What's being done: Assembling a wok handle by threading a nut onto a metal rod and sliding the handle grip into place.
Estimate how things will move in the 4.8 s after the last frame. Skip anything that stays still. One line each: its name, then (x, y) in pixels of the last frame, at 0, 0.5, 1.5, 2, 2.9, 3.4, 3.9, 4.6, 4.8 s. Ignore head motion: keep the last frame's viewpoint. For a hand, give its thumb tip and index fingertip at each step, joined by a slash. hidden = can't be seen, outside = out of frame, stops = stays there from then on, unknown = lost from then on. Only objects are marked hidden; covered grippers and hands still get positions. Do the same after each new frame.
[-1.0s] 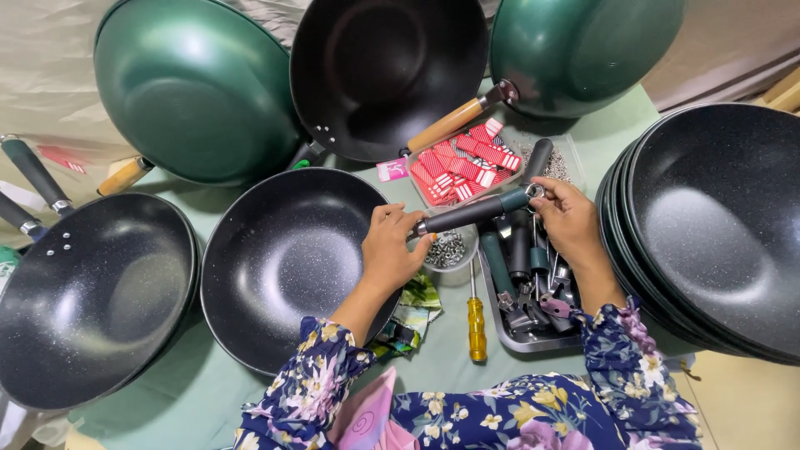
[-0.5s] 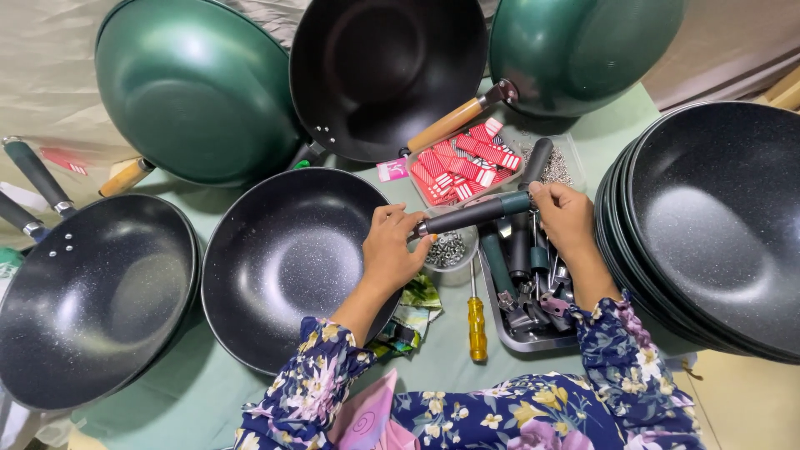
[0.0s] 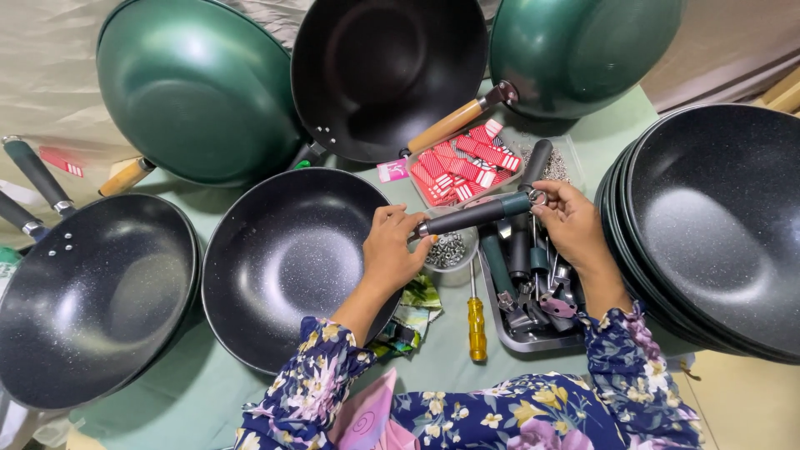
right hand: (536, 209)/(539, 184) (536, 190)/(533, 203) (535, 202)/(539, 183) (534, 188)/(533, 193) (540, 194)/(532, 189) (542, 191)/(536, 183) (537, 187)/(533, 199) (534, 198)/(533, 181) (534, 192)/(534, 192)

